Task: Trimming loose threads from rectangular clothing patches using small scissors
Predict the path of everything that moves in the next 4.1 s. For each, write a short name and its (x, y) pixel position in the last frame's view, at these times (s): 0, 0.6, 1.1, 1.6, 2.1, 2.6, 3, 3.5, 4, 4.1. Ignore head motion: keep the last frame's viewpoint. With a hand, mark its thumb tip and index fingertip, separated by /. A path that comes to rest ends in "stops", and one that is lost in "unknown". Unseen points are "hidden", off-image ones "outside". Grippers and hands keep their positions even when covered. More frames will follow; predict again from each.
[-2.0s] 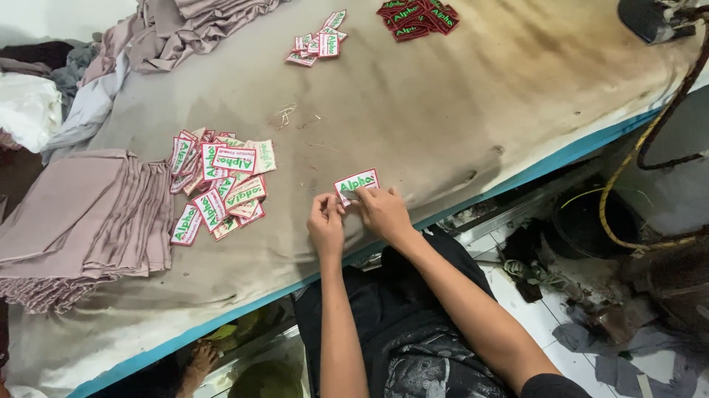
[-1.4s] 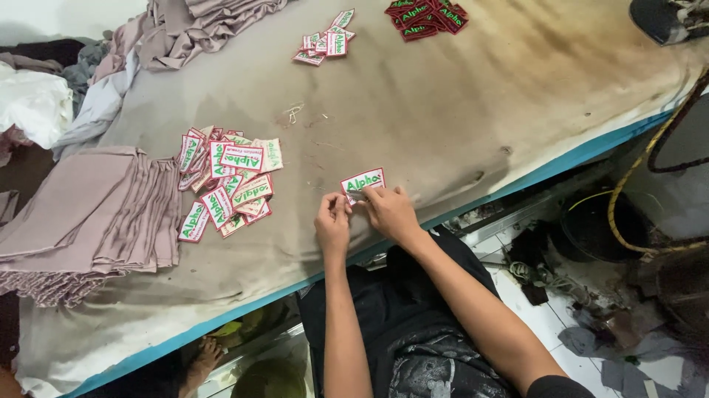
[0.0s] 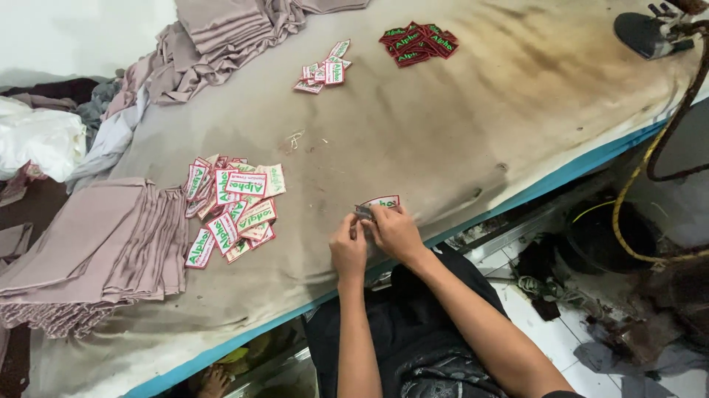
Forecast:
white Alpha patch with red border: (380, 210) (376, 211) (377, 206) (378, 207) (377, 206) (377, 209) (373, 201) (369, 201) (364, 213) (364, 217)
small thread scissors: (368, 214) (370, 211) (377, 220) (371, 223) (396, 205) (400, 199) (409, 191) (407, 194) (398, 200) (391, 204)
left hand: (358, 221)/(357, 215) (360, 222)/(362, 221) (356, 219)/(358, 216) (353, 215)/(357, 219) (340, 215)/(332, 207) (371, 227)/(367, 227) (332, 219)/(334, 213) (339, 217)/(347, 221) stops
right hand: (365, 222)/(368, 210) (370, 216)/(370, 211) (382, 228)/(385, 222) (380, 231)/(379, 225) (397, 211)/(404, 210) (393, 207)/(399, 207) (391, 194)/(393, 200) (385, 195)/(389, 201) (396, 208)/(403, 198) (387, 214)/(397, 205)

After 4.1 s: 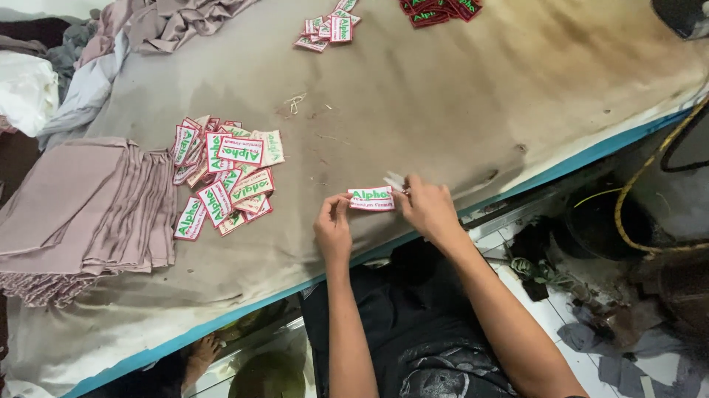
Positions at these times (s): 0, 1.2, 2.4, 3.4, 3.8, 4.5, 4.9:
white Alpha patch with red border: (371, 199) (376, 196) (357, 190) stops
small thread scissors: (400, 186) (395, 186) (371, 203) (364, 207) (363, 202) (351, 214) (350, 215)
left hand: (342, 197)/(349, 203) (348, 196)/(346, 197) (333, 204)/(329, 191) (343, 210)/(345, 203) (344, 208)/(347, 209) (328, 211)/(334, 212) (331, 211)/(336, 212)
right hand: (396, 197)/(406, 187) (394, 195)/(401, 186) (372, 213)/(377, 208) (355, 215)/(362, 200) (363, 210)/(367, 205) (356, 223)/(358, 216) (354, 223)/(357, 219)

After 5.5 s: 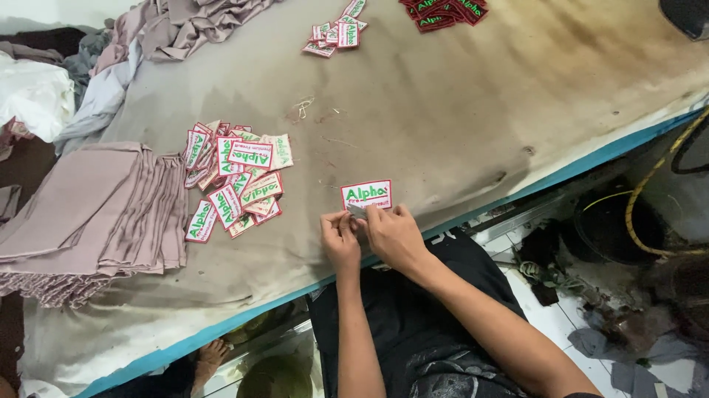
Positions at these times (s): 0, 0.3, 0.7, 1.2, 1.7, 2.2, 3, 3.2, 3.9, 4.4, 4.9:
small thread scissors: (360, 213) (356, 217) (358, 215) (360, 215) (403, 192) (412, 188) (405, 194) (407, 193) (403, 193) (400, 197) (370, 207)
left hand: (343, 212)/(347, 213) (338, 212)/(342, 212) (340, 213)/(342, 215) (338, 213)/(342, 215) (339, 214)/(341, 214) (335, 211)/(303, 199) (330, 209)/(329, 205) (328, 207)/(322, 197) (327, 207)/(338, 207) (357, 212)/(355, 204) (353, 209)/(353, 203)
right hand: (362, 221)/(369, 220) (360, 225)/(365, 220) (359, 223)/(365, 222) (360, 224)/(365, 218) (389, 199)/(388, 204) (398, 194)/(397, 196) (391, 199)/(397, 206) (392, 198)/(398, 208) (390, 197)/(394, 205) (399, 207)/(400, 196) (373, 216)/(375, 203)

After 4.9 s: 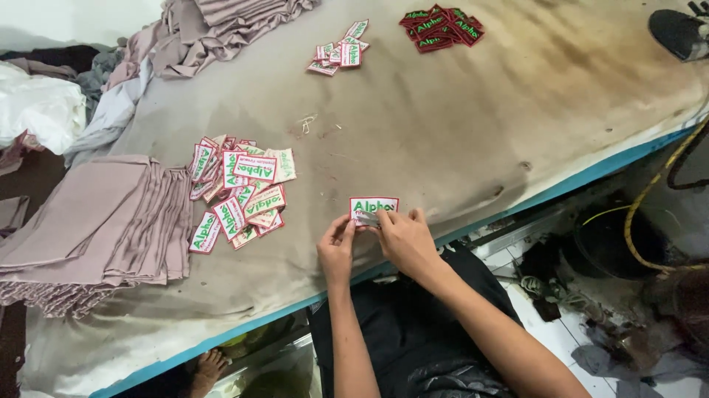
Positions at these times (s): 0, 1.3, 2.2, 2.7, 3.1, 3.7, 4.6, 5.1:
white Alpha patch with red border: (374, 211) (373, 216) (369, 215) (368, 216) (368, 215) (365, 212) (353, 204) (365, 190)
left hand: (354, 221)/(354, 216) (354, 225)/(354, 219) (350, 223)/(352, 217) (352, 223)/(355, 217) (350, 223)/(355, 219) (346, 219)/(352, 222) (341, 222)/(337, 216) (352, 209)/(354, 198)
right hand: (374, 229)/(376, 216) (368, 232)/(371, 221) (367, 235)/(368, 220) (364, 229)/(366, 224) (364, 223)/(365, 224) (360, 228)/(361, 224) (362, 227)/(369, 219) (366, 217)/(376, 206)

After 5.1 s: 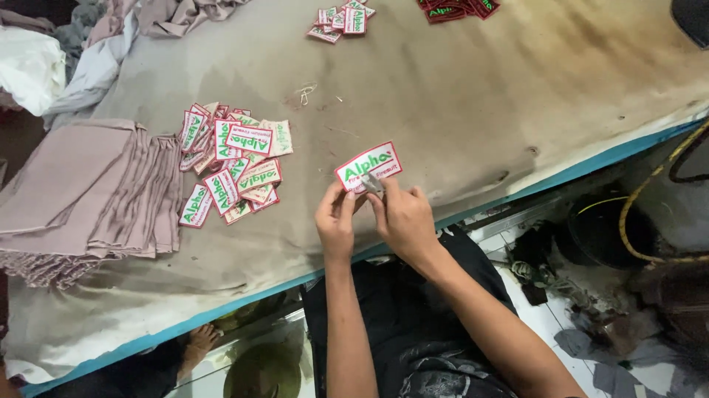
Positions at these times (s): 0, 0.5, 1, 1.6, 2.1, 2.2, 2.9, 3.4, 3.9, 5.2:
white Alpha patch with red border: (368, 169) (401, 122) (401, 152) (382, 161) (399, 162) (404, 159) (388, 160) (385, 170) (377, 169) (332, 163)
small thread scissors: (374, 187) (411, 168) (410, 192) (408, 205) (413, 211) (416, 208) (397, 208) (396, 209) (393, 218) (381, 217)
left hand: (353, 189)/(356, 177) (374, 153)/(376, 150) (378, 181)/(378, 179) (355, 202)/(355, 188) (371, 214)/(372, 202) (378, 214)/(379, 202) (372, 205)/(376, 198) (370, 215)/(378, 201) (364, 216)/(373, 204) (331, 213)/(344, 215)
right hand: (367, 198)/(378, 186) (397, 176)/(413, 181) (393, 205)/(409, 205) (391, 216)/(405, 221) (400, 225)/(413, 206) (404, 224)/(418, 212) (392, 224)/(400, 220) (390, 223)/(405, 227) (396, 230)/(407, 241) (374, 227)/(384, 217)

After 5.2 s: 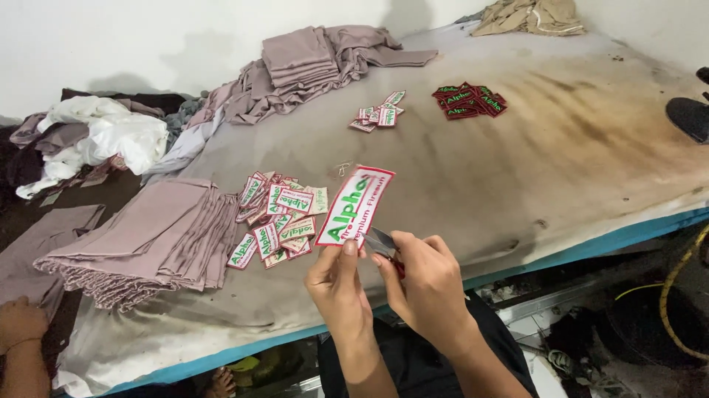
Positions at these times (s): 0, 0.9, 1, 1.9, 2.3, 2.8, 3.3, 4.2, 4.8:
white Alpha patch with red border: (354, 207) (354, 202) (352, 201) (357, 208) (359, 201) (380, 210) (369, 204) (371, 203) (359, 210)
left hand: (350, 243)/(360, 247) (354, 240)/(363, 256) (352, 240)/(361, 247) (351, 245)/(358, 249) (353, 247)/(359, 246) (354, 248)/(352, 241) (355, 249)/(352, 243) (355, 248)/(355, 243) (342, 248)/(345, 249)
right hand: (381, 255)/(389, 247) (383, 254)/(390, 253) (381, 255)/(390, 252) (383, 256)/(391, 247) (382, 254)/(393, 246) (383, 261)/(392, 257) (385, 261)/(393, 269) (383, 262)/(394, 254) (377, 262)/(386, 253)

